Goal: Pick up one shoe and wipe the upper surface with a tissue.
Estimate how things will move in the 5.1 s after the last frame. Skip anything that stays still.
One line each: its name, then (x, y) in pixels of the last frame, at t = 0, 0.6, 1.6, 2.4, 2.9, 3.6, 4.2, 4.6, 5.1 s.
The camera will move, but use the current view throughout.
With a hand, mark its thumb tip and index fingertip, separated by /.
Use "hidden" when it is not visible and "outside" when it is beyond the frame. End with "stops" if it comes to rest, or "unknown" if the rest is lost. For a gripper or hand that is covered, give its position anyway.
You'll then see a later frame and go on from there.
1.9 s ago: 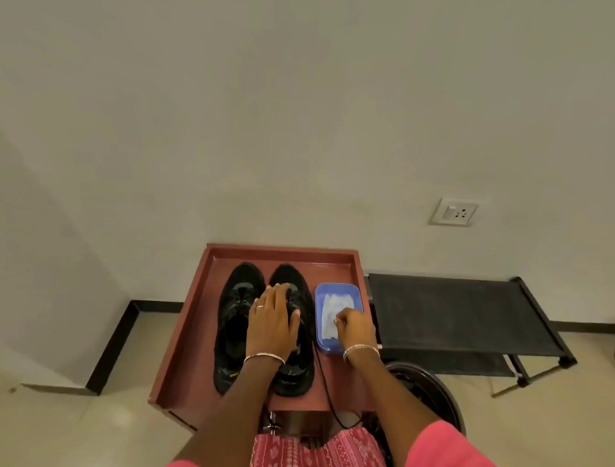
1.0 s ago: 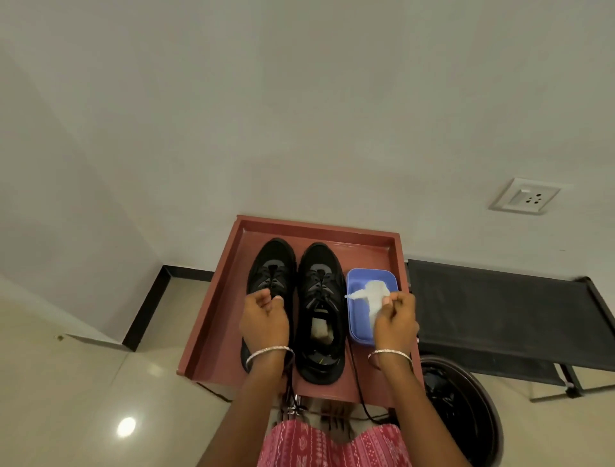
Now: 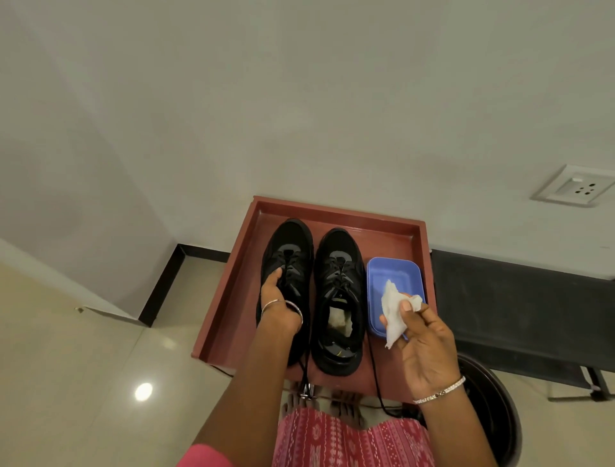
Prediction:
black lace-up shoe: (287, 287) (274, 303) hidden hidden hidden hidden hidden hidden hidden
white tissue: (396, 310) (438, 367) hidden hidden hidden hidden hidden hidden hidden
left hand: (289, 268)/(302, 272) (258, 314)/(280, 307) unknown
right hand: (404, 305)/(399, 299) (437, 396)/(436, 338) unknown

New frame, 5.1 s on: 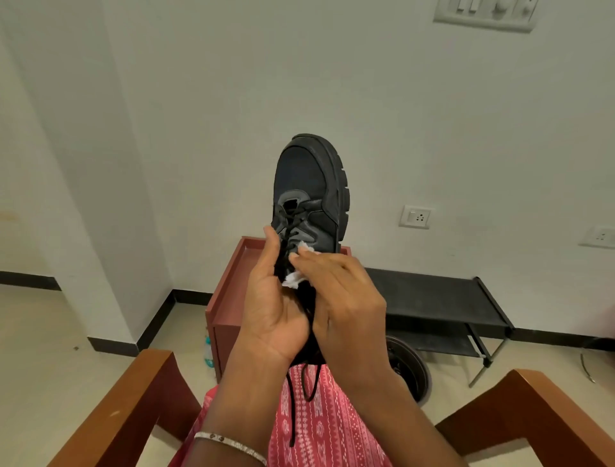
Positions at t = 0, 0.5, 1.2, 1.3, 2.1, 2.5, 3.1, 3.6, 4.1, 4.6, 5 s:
black lace-up shoe: (307, 243) (327, 243) (332, 256) (327, 256) (325, 266) (311, 266) (313, 270) (311, 271) (313, 269) (327, 270) (331, 274)
white tissue: (299, 267) (319, 246) (325, 254) (314, 280) (334, 248) (314, 308) (335, 317) (335, 311) (333, 277) (350, 245) (353, 253)
left hand: (274, 231)/(317, 241) (302, 226)/(342, 231) (316, 237)/(351, 244) (309, 235)/(344, 244) (320, 244)/(347, 250) (291, 245)/(313, 253) (292, 246)/(320, 252) (292, 248)/(312, 260) (293, 245)/(318, 248) (309, 244)/(332, 243) (316, 247)/(339, 245)
right hand: (318, 270)/(305, 253) (334, 255)/(323, 245) (342, 264)/(336, 251) (326, 307)/(321, 287) (355, 262)/(344, 247) (343, 333)/(323, 308) (338, 321)/(329, 308) (339, 315)/(328, 308) (338, 286)/(331, 281) (360, 237)/(355, 230) (362, 246)/(357, 241)

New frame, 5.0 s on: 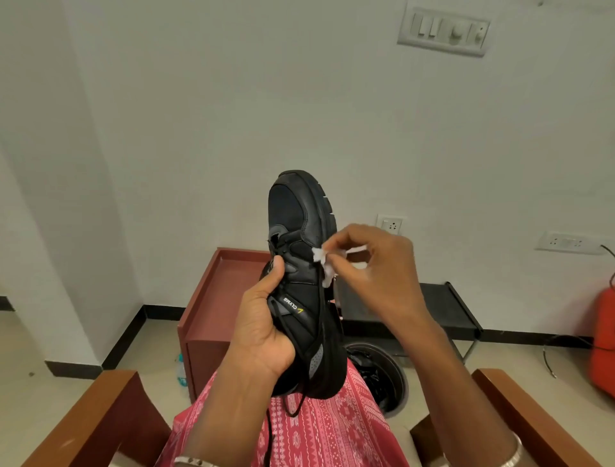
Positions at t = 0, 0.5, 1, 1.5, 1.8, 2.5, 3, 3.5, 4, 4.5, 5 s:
black lace-up shoe: (303, 283) (293, 284) (289, 282) (282, 279) (285, 277) (272, 277) (273, 277) (276, 275) (280, 275) (292, 282) (292, 284)
white tissue: (323, 262) (309, 284) (293, 287) (288, 292) (292, 280) (285, 289) (285, 288) (288, 279) (289, 269) (303, 256) (303, 260)
left hand: (287, 257)/(310, 254) (277, 257)/(308, 259) (273, 254)/(303, 259) (266, 252)/(303, 256) (267, 254)/(312, 259) (252, 252)/(290, 254) (250, 251)/(288, 253) (258, 252)/(295, 256) (259, 253)/(295, 255) (275, 254)/(313, 255) (276, 252)/(314, 255)
right hand: (332, 255)/(326, 249) (322, 292)/(312, 276) (314, 306)/(298, 281) (298, 316)/(283, 295) (305, 294)/(290, 279) (294, 311)/(278, 292) (292, 311)/(276, 292) (292, 302)/(278, 283) (292, 289)/(281, 275) (310, 272)/(304, 252) (312, 276)/(304, 259)

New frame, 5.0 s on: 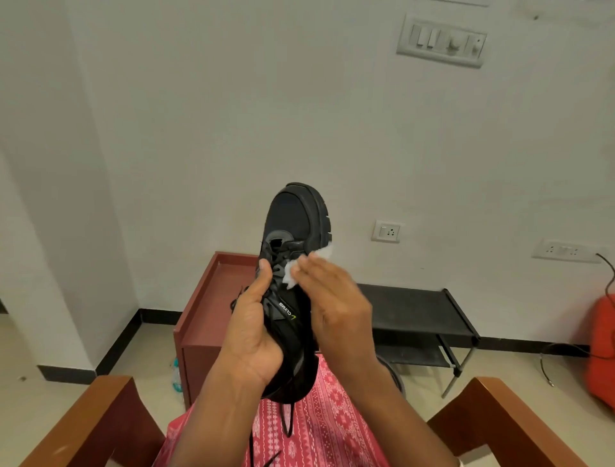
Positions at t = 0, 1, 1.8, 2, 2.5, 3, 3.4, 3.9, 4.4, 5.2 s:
black lace-up shoe: (289, 290) (297, 289) (292, 290) (299, 288) (292, 289) (295, 290) (300, 292) (300, 293) (298, 291) (299, 299)
white tissue: (301, 266) (318, 238) (308, 270) (322, 237) (312, 256) (308, 243) (324, 229) (322, 226) (325, 234) (336, 248)
left hand: (274, 258)/(312, 262) (280, 265)/(310, 260) (277, 269)/(306, 267) (284, 268)/(310, 262) (278, 271)/(308, 267) (284, 270)/(309, 264) (292, 275)/(310, 269) (290, 274)/(308, 267) (290, 273)/(307, 267) (293, 280)/(310, 276)
right hand: (309, 282)/(302, 265) (332, 254)/(319, 236) (321, 284)/(313, 266) (335, 247)/(327, 231) (326, 266)/(318, 247) (319, 255)/(311, 239) (339, 245)/(329, 224) (337, 237)/(325, 218) (337, 245)/(326, 223) (352, 269)/(346, 235)

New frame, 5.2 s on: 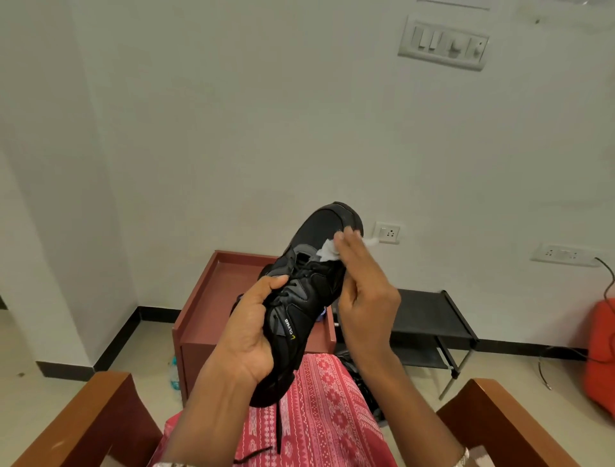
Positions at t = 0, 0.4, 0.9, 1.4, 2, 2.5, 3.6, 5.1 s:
black lace-up shoe: (298, 299) (299, 305) (294, 299) (288, 293) (285, 293) (276, 288) (264, 291) (270, 289)
white tissue: (335, 248) (340, 235) (340, 259) (339, 254) (346, 250) (347, 253) (353, 259) (296, 262)
left hand: (293, 280)/(309, 276) (300, 286)/(314, 285) (296, 284)/(310, 282) (312, 294)/(313, 291) (298, 263)/(320, 280) (308, 282)/(318, 294) (305, 295)/(300, 295) (285, 266)/(309, 266)
right hand: (351, 269)/(345, 235) (359, 249)/(352, 217) (348, 279)/(343, 244) (344, 265)/(334, 251) (350, 266)/(340, 244) (359, 268)/(349, 237) (364, 261)/(358, 241) (307, 279)/(294, 251)

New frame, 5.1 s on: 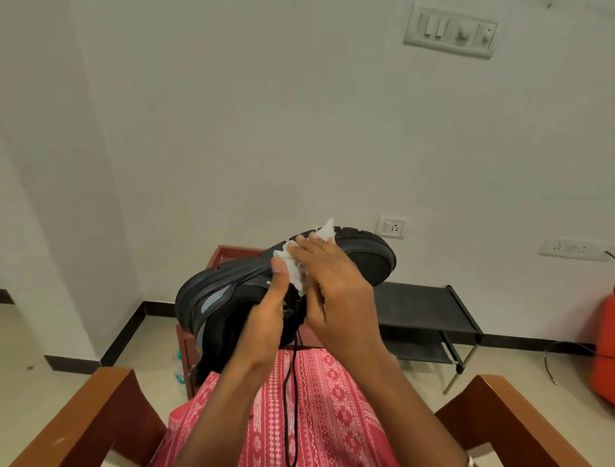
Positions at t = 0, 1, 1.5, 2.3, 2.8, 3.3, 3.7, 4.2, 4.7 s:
black lace-up shoe: (272, 284) (272, 288) (283, 292) (292, 297) (297, 289) (302, 292) stops
white tissue: (298, 256) (320, 257) (369, 259) (348, 276) (339, 276) (359, 240) (352, 243) (345, 269) (349, 280)
left hand: (287, 260)/(312, 260) (309, 283)/(317, 281) (293, 285)/(302, 279) (284, 285)/(297, 281) (281, 281)/(294, 276) (289, 283)/(303, 274) stops
right hand: (310, 273)/(296, 245) (328, 280)/(323, 246) (381, 275)/(387, 245) (358, 288)/(361, 264) (348, 282)/(351, 271) (369, 252)/(370, 233) (364, 243)/(363, 232) (355, 274)/(357, 259) (357, 292)/(364, 271)

